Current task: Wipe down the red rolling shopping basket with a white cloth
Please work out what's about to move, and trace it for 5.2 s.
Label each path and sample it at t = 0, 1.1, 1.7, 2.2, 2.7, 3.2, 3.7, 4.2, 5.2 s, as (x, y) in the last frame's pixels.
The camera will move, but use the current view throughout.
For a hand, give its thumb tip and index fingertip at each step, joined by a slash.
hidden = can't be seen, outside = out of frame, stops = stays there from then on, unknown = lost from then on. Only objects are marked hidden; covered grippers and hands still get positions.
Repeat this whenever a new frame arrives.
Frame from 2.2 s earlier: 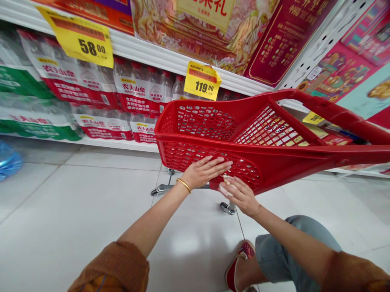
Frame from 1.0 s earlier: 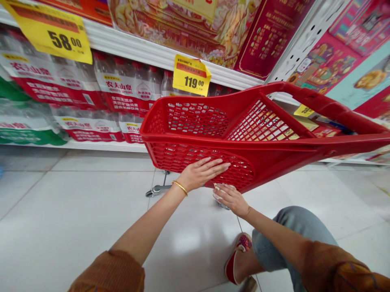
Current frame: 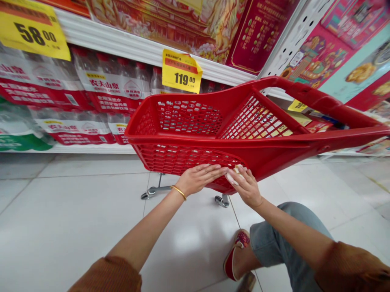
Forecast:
white cloth: (233, 175) (228, 174) (255, 159) (239, 153) (219, 149) (211, 144) (191, 139) (165, 137) (139, 143)
left hand: (206, 176)/(223, 172) (209, 174)/(221, 167) (203, 173)/(211, 164) (200, 171)/(211, 164) (196, 168)/(209, 161) (190, 166)/(194, 152) (188, 165)/(190, 149) (190, 167)/(190, 153) (183, 177)/(179, 159)
right hand: (235, 183)/(227, 182) (232, 183)/(223, 181) (252, 173)/(246, 174) (238, 163)/(232, 162) (218, 161)/(211, 153) (213, 151)/(204, 142) (197, 145)/(184, 137) (168, 140)/(159, 133) (149, 144)/(133, 135)

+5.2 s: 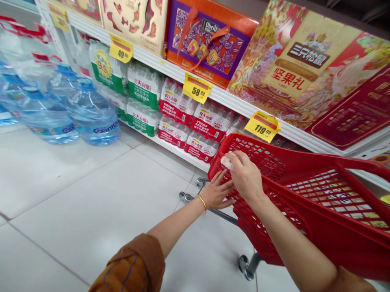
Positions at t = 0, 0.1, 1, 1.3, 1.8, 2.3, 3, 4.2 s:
red rolling shopping basket: (283, 191) (284, 192) (290, 194) (301, 202) (330, 231) (348, 255) (377, 286) outside
white cloth: (227, 161) (230, 158) (232, 164) (245, 173) (259, 194) (267, 210) (283, 239) (321, 289)
left hand: (235, 202)/(237, 185) (235, 202)/(237, 185) (231, 174)/(231, 155) (237, 182)/(237, 164) (249, 203)/(244, 180) (254, 206)/(245, 190) (260, 232)/(247, 210) (284, 260)/(274, 252)
right hand: (233, 165)/(226, 155) (235, 162)/(229, 151) (241, 169)/(235, 155) (254, 180)/(247, 165) (260, 198)/(258, 183) (258, 206)/(251, 197) (297, 255)/(281, 234) outside/(316, 277)

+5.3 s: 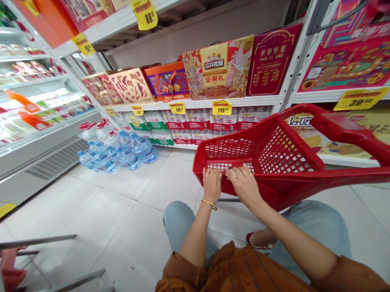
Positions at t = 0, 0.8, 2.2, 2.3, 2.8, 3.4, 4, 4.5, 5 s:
red rolling shopping basket: (257, 165) (258, 165) (260, 164) (260, 163) (258, 163) (255, 163) (246, 163) (241, 162) (241, 161)
white cloth: (229, 172) (239, 174) hidden hidden (288, 173) (283, 171) (278, 169) (279, 165) (281, 162)
left hand: (219, 174)/(223, 170) (221, 174)/(224, 173) (241, 176)/(242, 170) (240, 177)/(241, 172) (239, 176)/(241, 173) (236, 179)/(237, 173) (230, 178)/(232, 173) (227, 179)/(229, 175) (226, 179)/(228, 174)
right hand: (230, 177)/(227, 170) (243, 178)/(238, 171) (247, 177)/(243, 172) (248, 177)/(243, 172) (266, 179)/(260, 172) (247, 180)/(241, 173) (261, 178)/(255, 171) (253, 176)/(245, 170) (278, 171)/(271, 164)

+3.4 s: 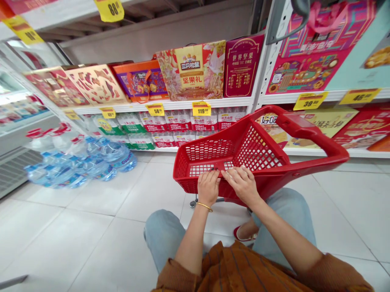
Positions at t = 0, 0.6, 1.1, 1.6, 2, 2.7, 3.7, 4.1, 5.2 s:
red rolling shopping basket: (235, 161) (227, 162) (222, 161) (222, 160) (221, 159) (217, 158) (203, 158) (198, 156) (201, 153)
white cloth: (259, 166) (255, 164) (255, 161) (256, 158) (251, 156) (262, 155) (252, 140) (237, 141) (237, 147)
left hand: (219, 178)/(220, 172) (213, 178)/(215, 172) (210, 179)/(212, 175) (209, 179)/(211, 174) (232, 176)/(230, 162) (241, 172)/(241, 160) (225, 164)/(223, 154) (219, 162)/(217, 153) (216, 160)/(213, 151)
right hand: (229, 178)/(222, 172) (240, 174)/(235, 168) (234, 174)/(226, 168) (255, 167)/(248, 161) (250, 166)/(244, 158) (266, 160)/(258, 154) (254, 144)/(246, 140) (237, 147)/(232, 143) (231, 157)/(235, 147)

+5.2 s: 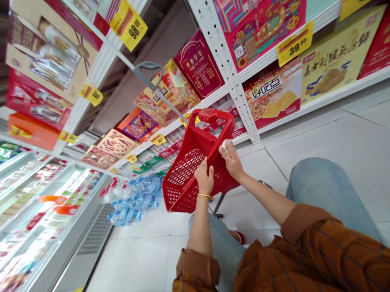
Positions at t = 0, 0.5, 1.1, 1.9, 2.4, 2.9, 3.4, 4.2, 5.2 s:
red rolling shopping basket: (195, 166) (196, 164) (202, 161) (197, 153) (196, 153) (199, 153) (199, 153) (198, 155) (184, 154)
white cloth: (224, 146) (227, 161) (228, 157) (223, 166) (229, 174) (230, 179) (232, 180) (232, 181) (210, 170)
left hand: (211, 167)/(207, 158) (211, 167)/(205, 158) (222, 157)/(233, 150) (220, 155)/(226, 154) (217, 155)/(224, 153) (228, 169)/(235, 169) (225, 169)/(233, 168) (223, 178)/(233, 173) (204, 171)/(213, 165)
right hand: (225, 156)/(220, 148) (231, 170)/(222, 164) (228, 166)/(228, 158) (226, 170)/(219, 167) (234, 177)/(224, 177) (237, 179)/(230, 182) (240, 181)/(232, 184) (241, 183)/(232, 185) (217, 172)/(209, 173)

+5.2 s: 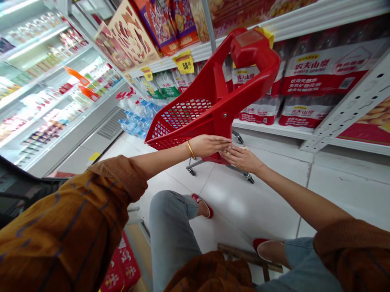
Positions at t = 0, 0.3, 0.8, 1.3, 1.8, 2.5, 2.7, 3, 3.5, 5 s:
red rolling shopping basket: (204, 109) (195, 106) (182, 108) (178, 114) (174, 127) (162, 149) (162, 153) (162, 158) (164, 162) (165, 171)
white cloth: (225, 152) (218, 135) (217, 131) (217, 124) (217, 116) (206, 139) (209, 145) (226, 155) (216, 161) (232, 220)
left hand: (216, 151)/(233, 150) (208, 131)/(227, 131) (200, 115)/(211, 99) (205, 113)/(210, 96) (210, 122)/(215, 109) (200, 147)/(209, 132) (205, 158)/(213, 140) (214, 167)/(221, 150) (216, 170)/(219, 149) (204, 197)/(211, 183)
right hand: (231, 160)/(220, 155) (226, 147)/(214, 143) (217, 128)/(204, 125) (216, 125)/(206, 123) (222, 133)/(209, 129) (213, 156)/(197, 141) (218, 161)/(202, 142) (241, 167)/(222, 143) (223, 168)/(210, 151) (231, 226)/(226, 202)

